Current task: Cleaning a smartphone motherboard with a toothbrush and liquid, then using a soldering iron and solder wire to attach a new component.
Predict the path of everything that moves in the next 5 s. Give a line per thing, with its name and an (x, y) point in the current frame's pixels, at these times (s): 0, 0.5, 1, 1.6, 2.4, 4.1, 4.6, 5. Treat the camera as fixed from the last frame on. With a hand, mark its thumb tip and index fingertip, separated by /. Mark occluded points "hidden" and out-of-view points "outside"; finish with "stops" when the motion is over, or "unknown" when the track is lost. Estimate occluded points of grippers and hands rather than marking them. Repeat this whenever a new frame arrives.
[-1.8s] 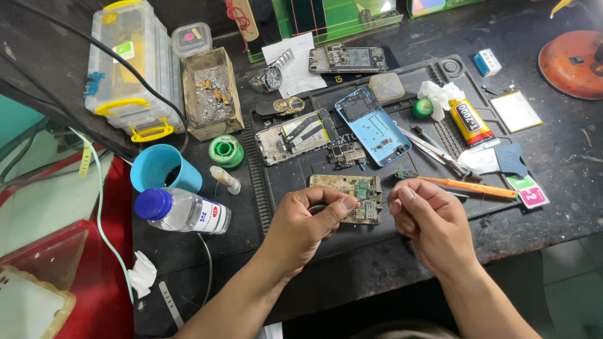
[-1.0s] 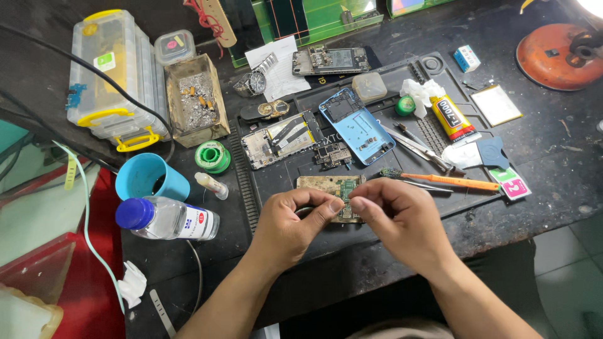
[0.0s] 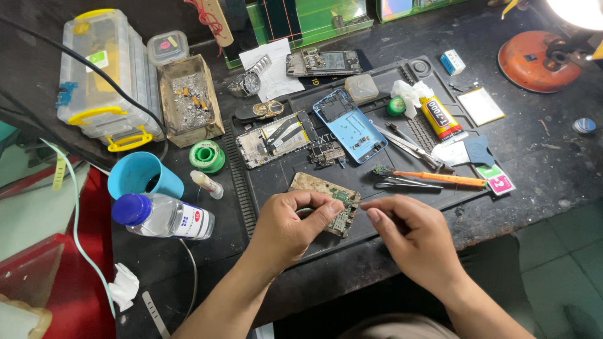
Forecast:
thin solder wire: (347, 207) (339, 204) (330, 194) (328, 194) (345, 209) (317, 190) stops
left hand: (340, 206)/(340, 213) (328, 202)/(331, 206) (320, 193)/(318, 202) (315, 182)/(333, 192) (335, 207)/(337, 200) (311, 191)/(310, 198) (310, 192)/(308, 199) (307, 186)/(307, 194)
right hand: (371, 213)/(362, 209) (374, 183)/(370, 195) (381, 173)/(376, 185) (361, 179)/(359, 195) (372, 185)/(370, 202) unknown

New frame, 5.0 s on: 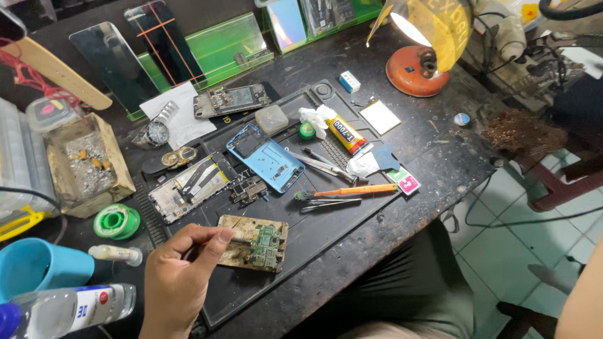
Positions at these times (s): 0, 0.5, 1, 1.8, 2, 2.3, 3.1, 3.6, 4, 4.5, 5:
blue and yellow soldering iron: (469, 135) (364, 208) (327, 223) (332, 210) (309, 212) (260, 224) (255, 228) (263, 217) (257, 222) (258, 221) (292, 224)
thin solder wire: (235, 233) (218, 220) (216, 221) (240, 237) (246, 239) (260, 242) (267, 238) (269, 233) (267, 237) (262, 237) (264, 254)
left hand: (226, 234)/(229, 241) (212, 225)/(217, 224) (210, 224)/(214, 224) (232, 239)/(234, 243) (237, 242)/(241, 245) (253, 245)/(254, 248) (264, 245)/(259, 237) (253, 244)/(260, 239) (262, 243)/(260, 240) (253, 238)/(254, 241) (260, 253)/(258, 264)

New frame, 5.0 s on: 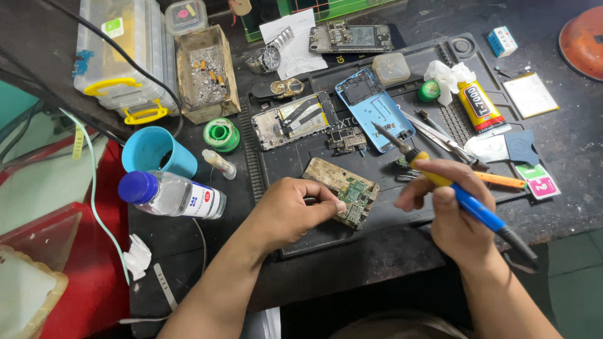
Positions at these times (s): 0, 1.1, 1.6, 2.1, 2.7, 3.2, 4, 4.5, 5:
blue and yellow soldering iron: (441, 181) (424, 178) (416, 189) (425, 186) (416, 196) (418, 194) (416, 193) stops
thin solder wire: (346, 207) (353, 204) (357, 207) (357, 209) (361, 211) (359, 211) (354, 207) (350, 204) (351, 202)
left hand: (343, 205)/(337, 215) (347, 205)/(345, 211) (352, 207)/(348, 217) (351, 205)/(352, 209) (354, 211)/(355, 212) (353, 212)/(352, 217) (347, 206)/(347, 213) stops
right hand: (442, 191)/(418, 165) (385, 205)/(416, 191) (372, 215)/(402, 198) (379, 215)/(407, 197) (367, 218)/(392, 209) (375, 217)/(403, 206) (374, 211)/(400, 206) (378, 210)/(398, 202) (380, 206)/(397, 202)

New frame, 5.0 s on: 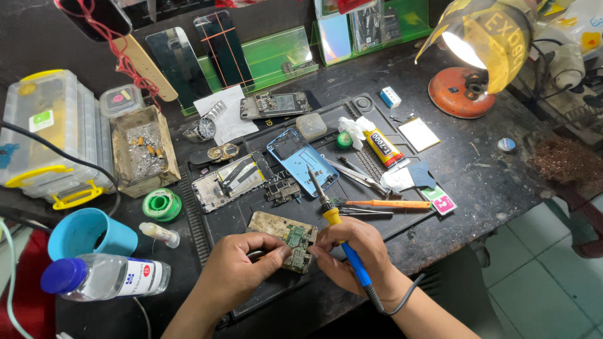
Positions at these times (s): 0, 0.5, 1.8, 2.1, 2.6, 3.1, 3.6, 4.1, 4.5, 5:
thin solder wire: (293, 249) (294, 251) (294, 251) (293, 250) (292, 249) (292, 249) (293, 250) (266, 246) (303, 252) (302, 252)
left hand: (286, 252)/(290, 256) (287, 252)/(291, 256) (287, 253)/(290, 257) (287, 252)/(290, 258) (285, 251)/(289, 255) (286, 251)/(289, 255) (286, 252)/(289, 258) (254, 250)/(257, 255) (298, 257)/(298, 263) (299, 256)/(298, 263)

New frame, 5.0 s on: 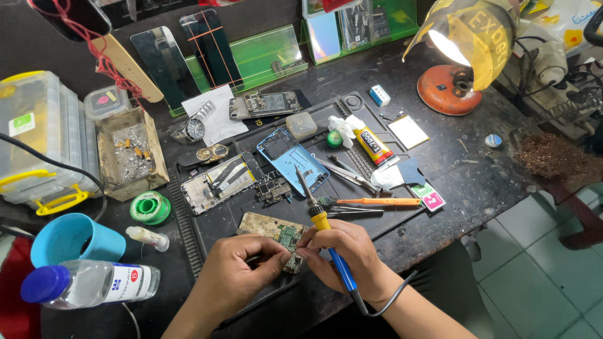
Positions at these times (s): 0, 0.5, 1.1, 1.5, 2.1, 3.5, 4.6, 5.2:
blue and yellow soldering iron: (325, 234) (322, 236) (329, 228) (309, 234) (310, 229) (319, 223) (349, 228) (348, 227)
thin solder wire: (292, 252) (291, 251) (206, 233) (231, 217) (218, 214) (234, 213) (308, 254) (312, 255)
left hand: (289, 256)/(289, 263) (287, 254)/(287, 261) (195, 242)/(197, 239) (224, 224)/(227, 219) (207, 219)/(212, 219) (227, 220)/(231, 218) (307, 264)/(302, 265) (310, 264)/(307, 263)
right hand: (301, 252)/(313, 247) (310, 248)/(311, 249) (305, 243)/(316, 239) (283, 271)/(297, 247) (283, 268)/(299, 241) (286, 277)/(306, 234) (320, 242)/(335, 240) (323, 241)/(333, 235)

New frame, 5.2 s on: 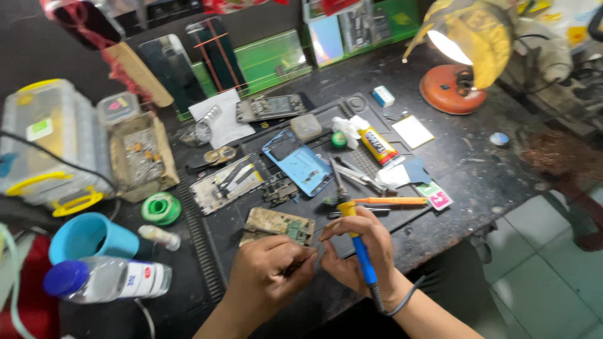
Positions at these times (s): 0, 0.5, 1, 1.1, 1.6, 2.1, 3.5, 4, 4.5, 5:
blue and yellow soldering iron: (352, 222) (355, 216) (341, 222) (344, 223) (350, 225) (353, 222) (344, 224) (357, 224) (353, 223) (339, 234)
thin solder wire: (318, 250) (306, 243) (304, 239) (305, 239) (304, 248) (296, 242) (302, 241) (281, 237) (288, 241) (301, 248)
left hand: (315, 258)/(313, 258) (301, 249)/(303, 253) (301, 247)/(303, 250) (302, 247)/(304, 250) (297, 251)/(300, 253) (290, 248)/(289, 253) (301, 248)/(299, 245) (277, 239)/(275, 246) (284, 242)/(286, 248) (294, 251)/(297, 257)
right hand: (327, 237)/(337, 230) (324, 239)/(345, 226) (321, 233)/(332, 236) (322, 233)/(334, 237) (327, 246)/(345, 240) (326, 233)/(346, 236) (314, 244)/(334, 239) (363, 246)/(351, 221) (341, 237)/(331, 232) (319, 252)/(318, 247)

